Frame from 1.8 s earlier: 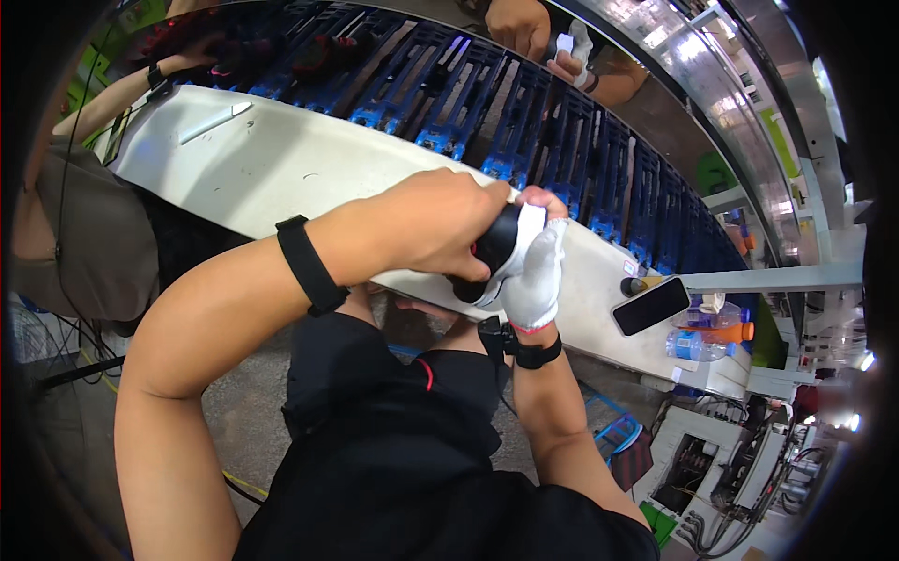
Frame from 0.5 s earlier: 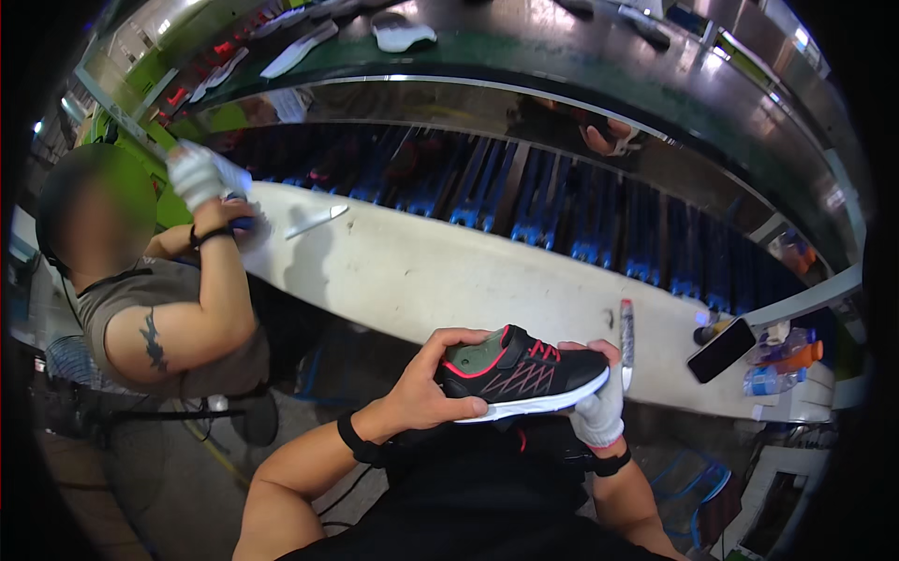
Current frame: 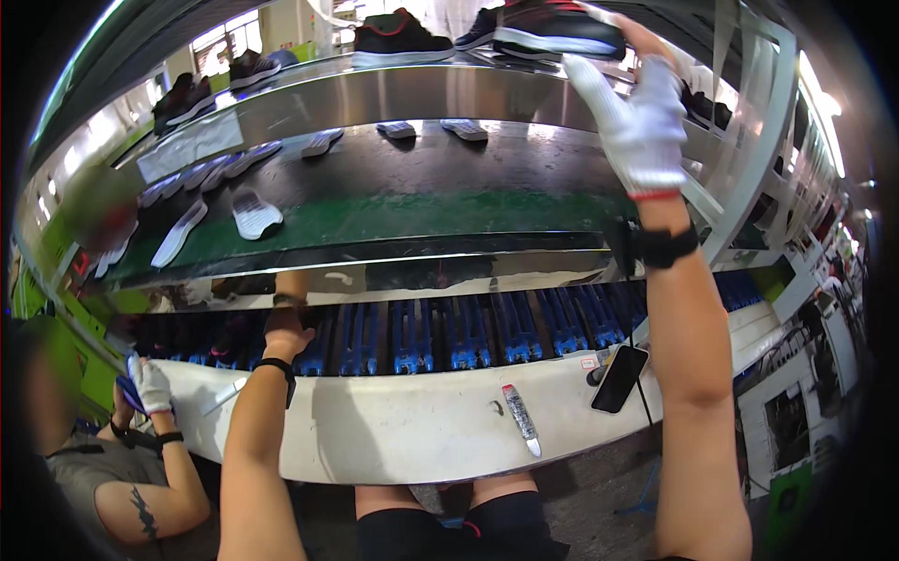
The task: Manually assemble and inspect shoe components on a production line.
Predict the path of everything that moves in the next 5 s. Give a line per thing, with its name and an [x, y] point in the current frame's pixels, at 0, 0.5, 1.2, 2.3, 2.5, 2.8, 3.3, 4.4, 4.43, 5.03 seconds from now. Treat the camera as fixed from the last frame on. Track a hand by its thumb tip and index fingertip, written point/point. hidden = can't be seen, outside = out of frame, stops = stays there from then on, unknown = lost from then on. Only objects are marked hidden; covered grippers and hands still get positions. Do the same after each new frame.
black and red sneaker: [559, 31] [311, 43] [311, 43] [311, 43] [311, 43] [311, 43] [311, 43] hidden hidden hidden
black shoe upper with red laces: hidden hidden [376, 434] [399, 485] [392, 482] [403, 486] [414, 476] [407, 481] [407, 481] [364, 483]
white and black shoe sole: [256, 213] [256, 213] [256, 213] [363, 317] [504, 415] [493, 426] [439, 509] [410, 513] [409, 513] [366, 507]
left hand: [309, 339]/[292, 311] [313, 308]/[310, 300] [432, 492]/[438, 465] [401, 513]/[392, 501] [377, 513]/[357, 503] [393, 506]/[383, 495] [413, 498]/[403, 483] [415, 523]/[386, 515] [413, 522]/[384, 515] [365, 526]/[344, 469]
right hand: [563, 72]/[609, 39] [402, 238]/[416, 215] [283, 254]/[288, 233] [400, 349]/[401, 323] [528, 387]/[525, 372] [514, 399]/[505, 390] [452, 496]/[445, 459] [422, 522]/[449, 506] [420, 521]/[448, 505] [395, 518]/[408, 500]

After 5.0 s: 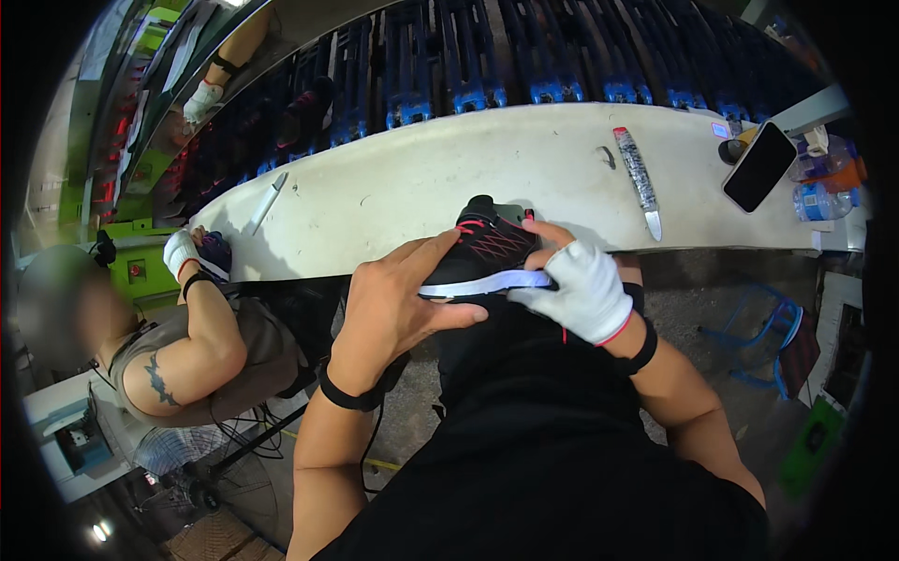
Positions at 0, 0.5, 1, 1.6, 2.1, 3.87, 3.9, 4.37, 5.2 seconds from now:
black shoe upper with red laces: [482, 248] [466, 255] [534, 273] [548, 278] [472, 231] [382, 301] [379, 302] [416, 269] hidden
white and black shoe sole: [485, 285] [484, 304] [522, 341] [521, 337] [480, 236] [390, 338] [388, 338] [407, 354] hidden
left hand: [483, 314]/[456, 231] [469, 331]/[473, 268] [541, 330]/[528, 318] [489, 289]/[491, 251] [485, 282]/[463, 205] [432, 330]/[391, 272] [431, 328]/[390, 275] [420, 317]/[342, 244] [309, 129]/[293, 126]
right hand: [519, 296]/[537, 272] [532, 302]/[550, 252] [549, 352]/[573, 274] [586, 348]/[617, 276] [467, 264]/[466, 162] [474, 305]/[484, 258] [473, 305]/[481, 258] [515, 335]/[583, 214] unknown

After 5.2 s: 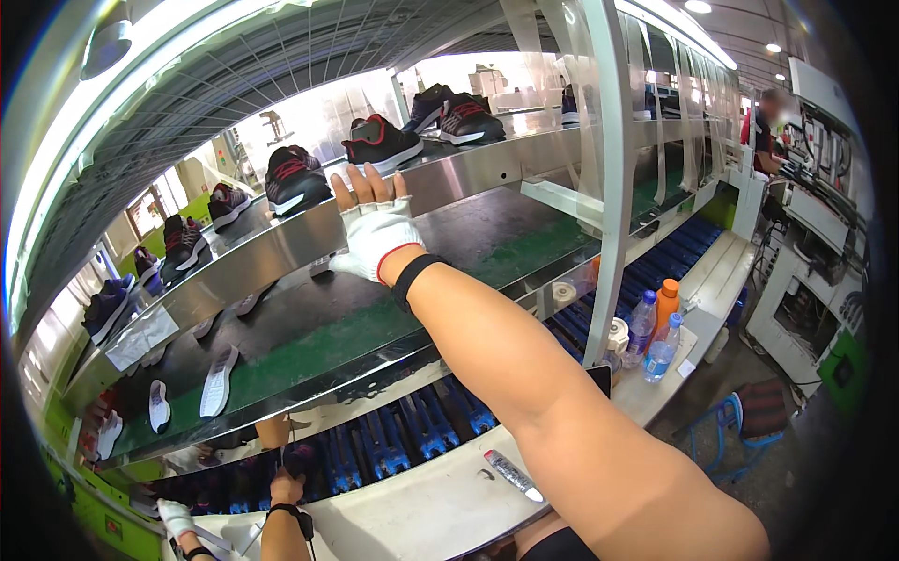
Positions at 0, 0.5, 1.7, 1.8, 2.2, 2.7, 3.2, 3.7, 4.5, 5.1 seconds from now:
blue shoe upper with pink laces: [295, 460] [387, 526] [432, 547] [436, 550] [449, 549] [444, 553] outside outside [463, 552] [462, 558]
white and blue shoe sole: [218, 381] [218, 381] [477, 557] outside outside outside outside outside outside outside
left hand: [302, 476]/[286, 471] [361, 533]/[370, 540] outside outside outside outside outside/[406, 560] outside outside outside
right hand: [332, 263]/[338, 175] [304, 358]/[292, 310] [507, 544]/[497, 535] outside/[483, 556] outside/[490, 558] outside/[483, 560] outside outside outside/[479, 544] outside

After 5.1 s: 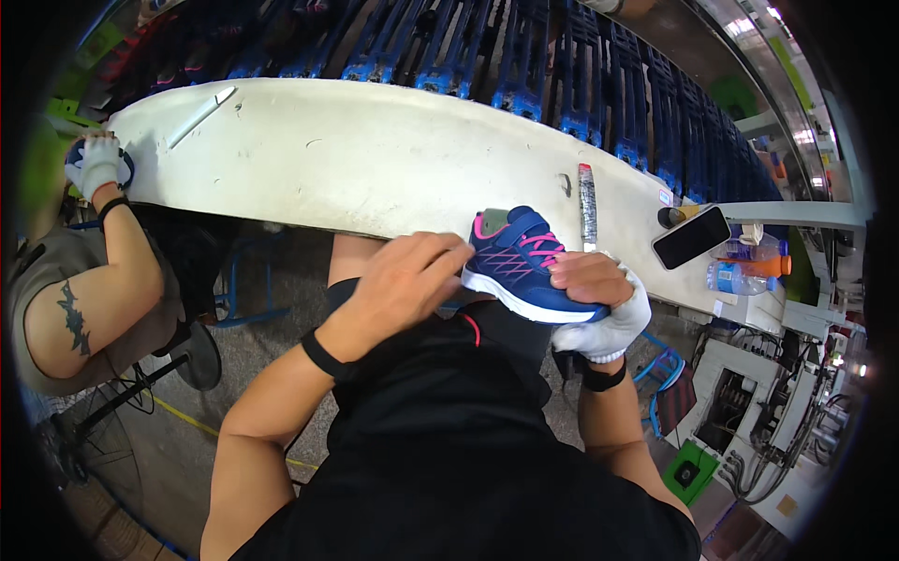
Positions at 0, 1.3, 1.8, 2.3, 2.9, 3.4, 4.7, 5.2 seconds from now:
blue shoe upper with pink laces: [525, 261] [521, 200] [495, 179] [420, 236] [511, 233] hidden hidden hidden
white and blue shoe sole: [523, 304] [555, 195] [528, 189] [419, 273] [505, 279] hidden hidden hidden
blue shoe upper with pink laces: hidden hidden hidden hidden hidden [292, 36] [456, 220] [441, 244]
left hand: [456, 286]/[468, 250] [495, 237]/[497, 170] [490, 186]/[505, 112] [393, 304]/[405, 227] [464, 310]/[491, 204] [301, 54]/[272, 41] [460, 236]/[481, 181] [421, 277]/[422, 233]
right hand: [536, 348]/[573, 293] [590, 184]/[546, 144] [557, 108]/[519, 90] [439, 270]/[464, 222] [550, 297]/[591, 217] unknown

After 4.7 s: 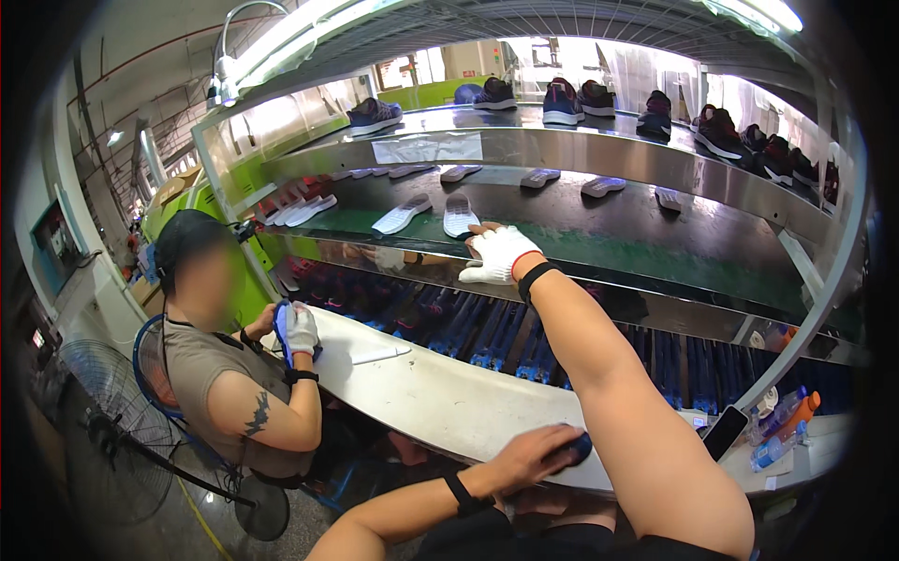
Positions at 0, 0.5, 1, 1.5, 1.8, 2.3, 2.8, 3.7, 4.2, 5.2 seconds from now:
blue shoe upper with pink laces: [569, 449] [561, 459] [566, 461] [565, 460] [558, 460] [535, 457] [510, 466] [559, 476] [549, 474] [539, 481]
white and blue shoe sole: [459, 215] [561, 346] [565, 489] [564, 491] [549, 492] [516, 489] [494, 494] [560, 513] [548, 517] [542, 503]
left hand: [570, 458]/[582, 429] [548, 476]/[553, 453] [558, 495]/[546, 484] [557, 492]/[539, 480] [540, 485]/[523, 474] [527, 496]/[528, 449] [491, 497]/[486, 451] [553, 523]/[544, 504] [539, 516]/[534, 504] [505, 499]/[517, 462]
right hand: [464, 275]/[476, 247] [579, 389]/[591, 377] [571, 498]/[582, 486] [562, 500]/[589, 488] [549, 490]/[578, 491] [523, 493]/[544, 478] [521, 499]/[540, 479] [527, 529]/[566, 487] [529, 531]/[553, 486] [621, 465]/[599, 468]

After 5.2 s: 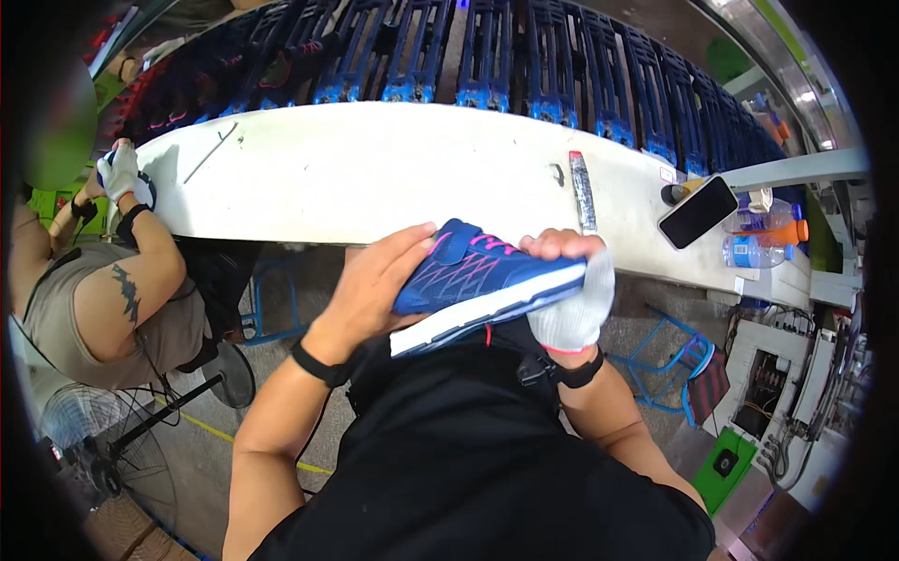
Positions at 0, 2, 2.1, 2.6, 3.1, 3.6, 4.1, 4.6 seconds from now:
blue shoe upper with pink laces: [475, 271] [486, 248] [445, 230] [381, 255] [527, 243] [541, 230] hidden hidden
white and blue shoe sole: [487, 309] [513, 257] [456, 270] [392, 293] [515, 288] [530, 266] hidden hidden
blue shoe upper with pink laces: hidden hidden hidden hidden hidden [312, 65] [365, 191] [413, 222]
left hand: [432, 294]/[433, 242] [450, 260]/[475, 200] [432, 343]/[468, 219] [374, 319]/[370, 246] [333, 70]/[319, 35] [304, 52]/[289, 60] [345, 188]/[338, 159] [414, 251]/[427, 208]
right hand: [601, 248]/[568, 251] [486, 279]/[512, 179] [457, 286]/[484, 213] [423, 294]/[439, 247] [522, 326]/[590, 226] [573, 289]/[631, 227] unknown

